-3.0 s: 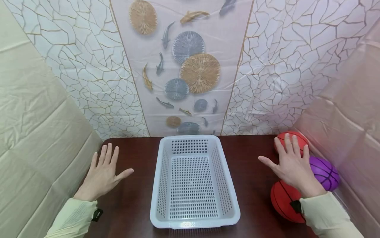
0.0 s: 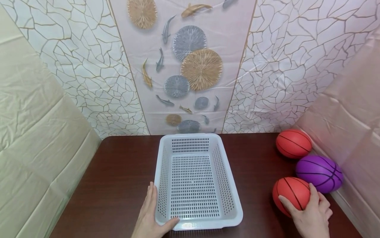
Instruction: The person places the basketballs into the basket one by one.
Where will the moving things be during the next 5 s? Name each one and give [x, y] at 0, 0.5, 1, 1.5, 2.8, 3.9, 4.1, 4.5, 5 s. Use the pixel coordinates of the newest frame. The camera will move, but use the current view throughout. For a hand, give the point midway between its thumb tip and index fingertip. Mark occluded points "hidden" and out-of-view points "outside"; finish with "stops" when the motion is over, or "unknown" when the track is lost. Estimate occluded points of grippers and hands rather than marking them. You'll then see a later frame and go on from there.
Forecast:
red basketball: [293, 196] [291, 190] [287, 184] [284, 180] [267, 172] [248, 171] [246, 172] [240, 173] [231, 176]
right hand: [300, 189] [300, 184] [295, 180] [292, 177] [275, 169] [256, 169] [253, 170] [246, 172] [238, 175]

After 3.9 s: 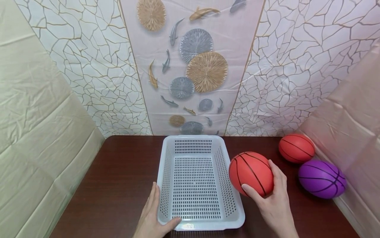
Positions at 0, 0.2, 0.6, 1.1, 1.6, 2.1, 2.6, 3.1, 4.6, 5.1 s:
red basketball: [251, 174] [249, 174] [242, 175] [233, 178] [227, 181] [223, 182] [217, 184] [212, 186] [193, 173] [193, 173]
right hand: [259, 172] [256, 173] [249, 174] [241, 177] [234, 179] [229, 180] [223, 182] [217, 184] [235, 175] [287, 166]

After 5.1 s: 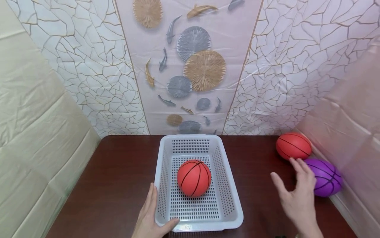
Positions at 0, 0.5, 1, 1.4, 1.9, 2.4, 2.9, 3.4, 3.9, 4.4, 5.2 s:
purple basketball: [319, 177] [319, 177] [316, 176] [316, 176] [316, 175] [317, 176] [316, 175] [315, 176] [316, 175] [315, 172] [304, 162]
right hand: [285, 166] [322, 161] [323, 165] [322, 166] [320, 167] [320, 168] [318, 169] [317, 169] [319, 168] [320, 167] [310, 158]

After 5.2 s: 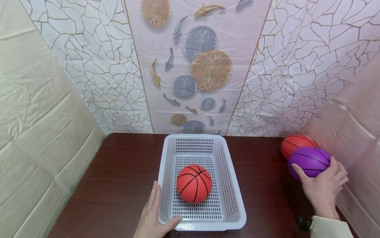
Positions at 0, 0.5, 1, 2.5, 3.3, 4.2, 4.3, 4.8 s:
purple basketball: [311, 165] [301, 163] [296, 161] [274, 160] [253, 164] [234, 172] [231, 174] [221, 180]
right hand: [316, 161] [306, 160] [301, 159] [279, 161] [260, 165] [240, 173] [236, 175] [227, 180]

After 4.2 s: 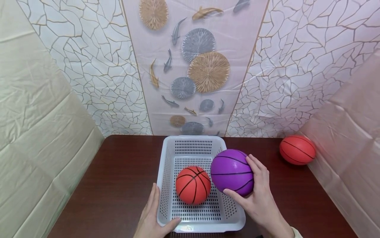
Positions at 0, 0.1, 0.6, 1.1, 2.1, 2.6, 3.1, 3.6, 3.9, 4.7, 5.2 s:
purple basketball: [233, 173] [229, 175] [220, 181] [220, 189] [220, 198] stops
right hand: [239, 174] [235, 176] [225, 181] [229, 182] [238, 182] [264, 164] [299, 141] [299, 136] [299, 138] [300, 142] [301, 143]

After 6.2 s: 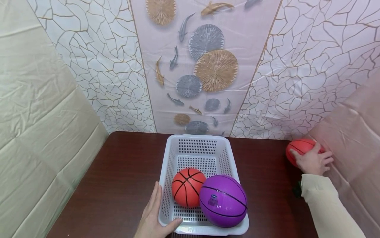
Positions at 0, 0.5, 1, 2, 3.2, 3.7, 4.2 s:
red basketball: [304, 153] [304, 154] [304, 154] [299, 147] [286, 134] [282, 131] [271, 129]
right hand: [307, 146] [307, 149] [306, 149] [304, 142] [293, 130] [288, 129] [278, 127]

